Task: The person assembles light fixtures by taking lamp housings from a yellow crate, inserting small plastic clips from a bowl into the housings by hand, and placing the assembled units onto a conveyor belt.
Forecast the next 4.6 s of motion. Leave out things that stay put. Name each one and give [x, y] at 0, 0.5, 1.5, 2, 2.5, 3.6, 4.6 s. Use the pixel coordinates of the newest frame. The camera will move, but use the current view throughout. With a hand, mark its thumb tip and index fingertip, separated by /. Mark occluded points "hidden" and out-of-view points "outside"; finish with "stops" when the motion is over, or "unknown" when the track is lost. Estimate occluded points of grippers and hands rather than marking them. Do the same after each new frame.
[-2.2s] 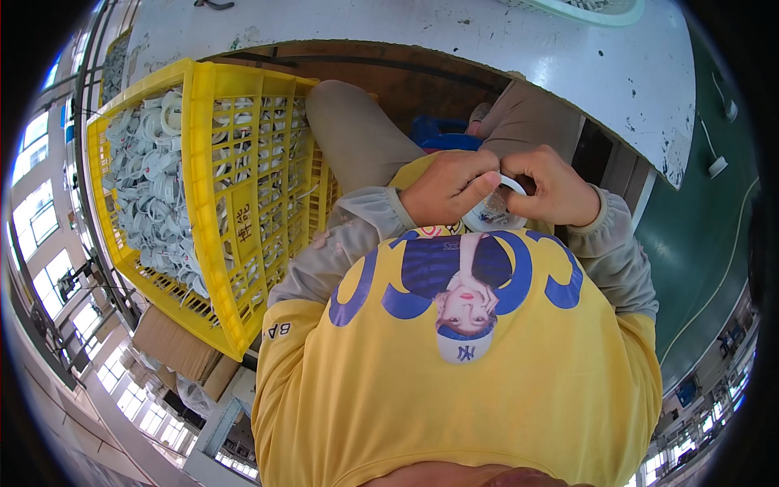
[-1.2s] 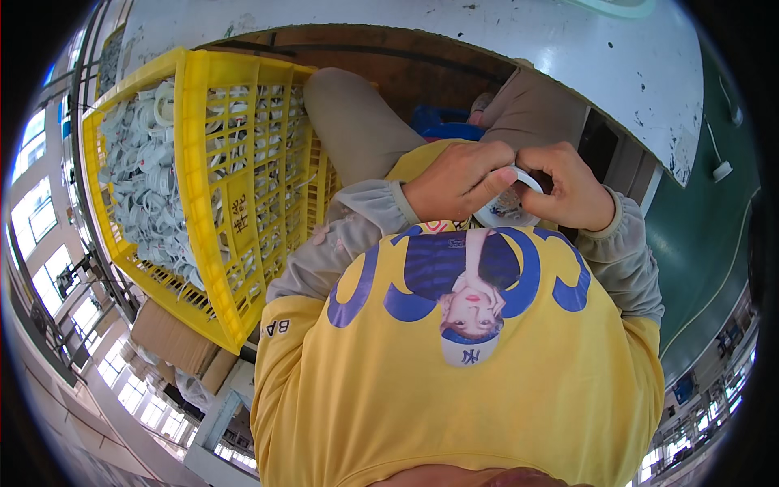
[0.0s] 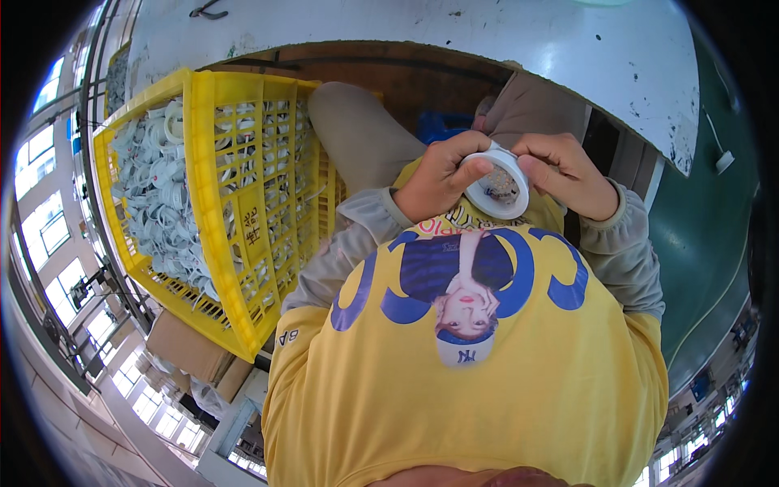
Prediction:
round white lamp housing with wire: [495, 184] [491, 177] [474, 158] [471, 158] [478, 160] [475, 155] [495, 173]
small white plastic clip: hidden hidden hidden outside outside [492, 98] hidden
left hand: [489, 164]/[496, 160] [489, 170]/[482, 153] [463, 139]/[464, 137] [461, 139]/[463, 138] [468, 140]/[469, 139] [468, 139]/[467, 131] [489, 148]/[495, 147]
right hand: [522, 170]/[528, 176] [513, 147]/[509, 144] outside outside outside [508, 120]/[504, 95] [516, 148]/[506, 139]

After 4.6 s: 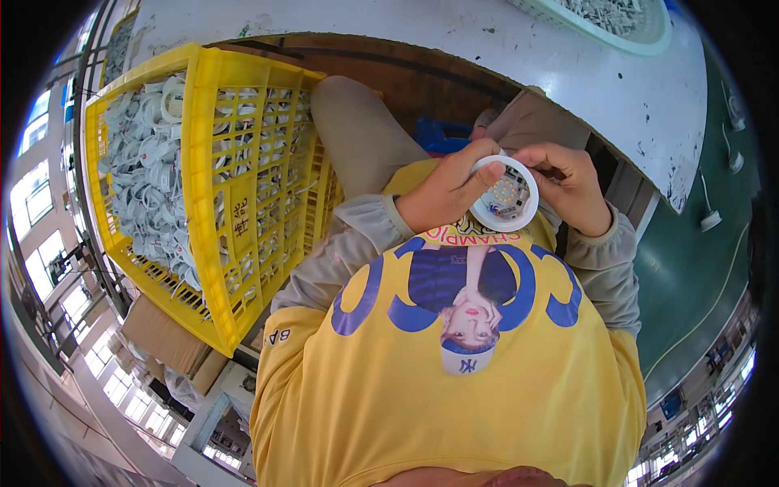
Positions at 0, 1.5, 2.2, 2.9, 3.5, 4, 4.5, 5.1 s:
round white lamp housing with wire: [502, 194] [502, 212] [504, 205] [500, 209] [503, 214] [504, 221] [503, 214] [501, 192]
left hand: [501, 170]/[504, 167] [505, 189]/[505, 179] [507, 184]/[498, 173] [500, 176]/[497, 179] [506, 185]/[496, 188] [506, 193]/[499, 194] [507, 187]/[499, 190] [498, 162]/[496, 169]
right hand: [525, 172]/[516, 162] [528, 200]/[526, 207] [519, 197]/[524, 194] [513, 201]/[532, 200] [515, 207]/[533, 203] [519, 217]/[538, 212] [516, 209]/[528, 208] [510, 188]/[514, 192]

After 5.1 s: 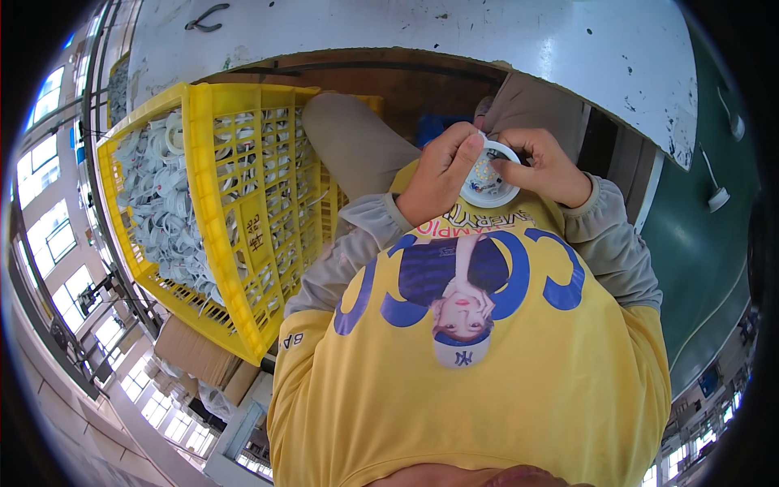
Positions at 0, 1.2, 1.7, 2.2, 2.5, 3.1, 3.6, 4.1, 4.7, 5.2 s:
round white lamp housing with wire: [489, 174] [475, 174] [464, 167] [179, 166] hidden hidden hidden hidden hidden hidden
round white lamp housing with wire: [718, 198] [718, 198] [718, 198] [718, 198] [721, 209] [651, 111] [479, 110] [448, 157] [458, 153] [459, 147]
left hand: [479, 143]/[482, 152] [439, 138]/[476, 150] [436, 126]/[464, 147] [189, 161]/[178, 161] [158, 192]/[159, 187] [355, 95]/[360, 78] [472, 149]/[468, 119] [442, 152]/[447, 143] [454, 143]/[454, 134] [457, 137]/[455, 130]
right hand: [497, 168]/[504, 172] [496, 169]/[492, 150] [481, 182]/[488, 156] [726, 187]/[746, 200] [707, 197]/[717, 201] [664, 126]/[630, 81] [517, 96]/[478, 92] outside outside [536, 3]/outside

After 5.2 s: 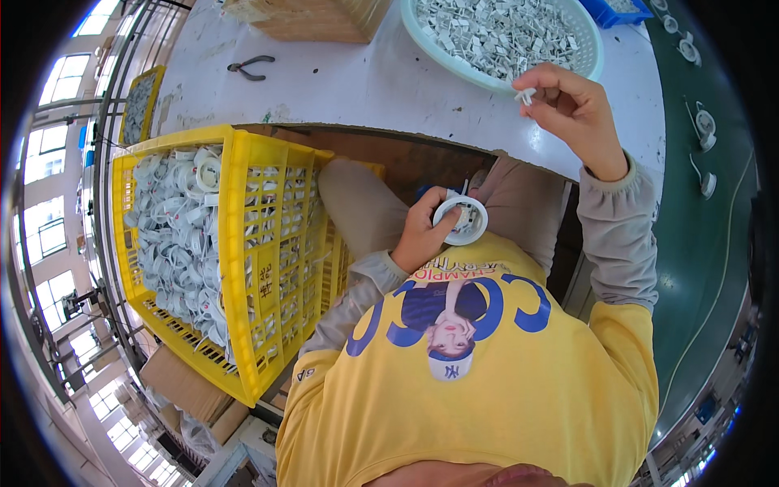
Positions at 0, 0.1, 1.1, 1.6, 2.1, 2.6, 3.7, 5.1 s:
round white lamp housing with wire: [460, 220] [462, 220] [475, 237] [480, 235] [483, 239] [480, 239] [485, 247] [479, 261]
small white plastic clip: [525, 95] [528, 104] [494, 186] hidden hidden hidden hidden hidden
left hand: [459, 211]/[458, 205] [460, 210]/[457, 206] [477, 229]/[476, 223] [481, 226]/[477, 221] [485, 231]/[484, 216] [484, 231]/[481, 219] [487, 242]/[482, 228] [483, 235]/[478, 241]
right hand: [531, 106]/[517, 84] [534, 116]/[522, 95] [500, 190]/[485, 181] [496, 213]/[488, 204] [499, 219]/[488, 211] [500, 219]/[494, 207] [496, 245]/[494, 241] [493, 253]/[500, 245]

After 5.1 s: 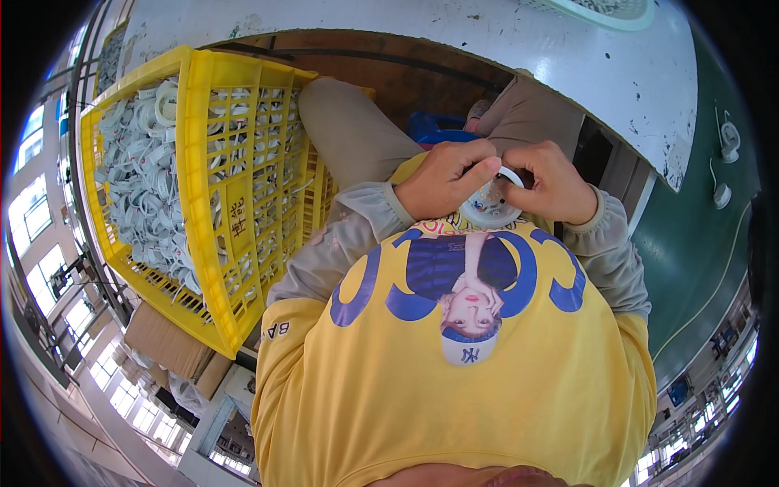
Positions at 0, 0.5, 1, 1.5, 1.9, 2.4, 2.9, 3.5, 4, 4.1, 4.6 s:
round white lamp housing with wire: [491, 197] [490, 199] [490, 198] [490, 197] [489, 186] [470, 166] [467, 174] [471, 163] [307, 115] [220, 129] hidden
left hand: [497, 166]/[489, 173] [495, 167]/[487, 173] [491, 165]/[488, 173] [493, 170]/[485, 175] [491, 157]/[487, 164] [434, 126]/[472, 144] [443, 134]/[481, 148] [443, 124]/[475, 142] [256, 128]/[301, 102] [184, 157]/[206, 112] [159, 151]/[159, 152]
right hand: [506, 190]/[515, 181] [504, 190]/[515, 182] [500, 189]/[515, 183] [502, 188]/[512, 184] [501, 177]/[507, 173] [501, 163]/[489, 130] [493, 164]/[486, 140] [493, 178]/[498, 150] [706, 148]/[715, 136] [731, 181]/[737, 178] [716, 213]/[714, 210]

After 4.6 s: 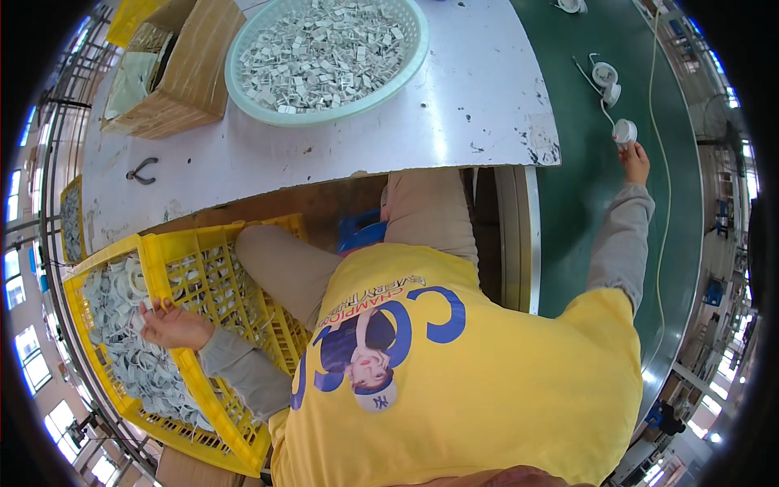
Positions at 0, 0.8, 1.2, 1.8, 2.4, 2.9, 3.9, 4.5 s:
round white lamp housing with wire: [624, 133] [394, 194] [356, 218] [356, 239] [362, 241] [367, 242] [368, 248] [375, 254]
small white plastic clip: hidden hidden hidden hidden hidden [347, 25] [352, 190] [365, 218]
left hand: [145, 314]/[145, 315] [282, 231]/[297, 218] [343, 225]/[352, 218] [346, 233]/[350, 227] unknown
right hand: [629, 140]/[627, 139] [418, 197]/[410, 195] [359, 253]/[355, 240] [377, 48]/[364, 44] [373, 51]/[369, 44] [359, 37]/[353, 31] [363, 190]/[342, 184] [376, 213]/[365, 210]

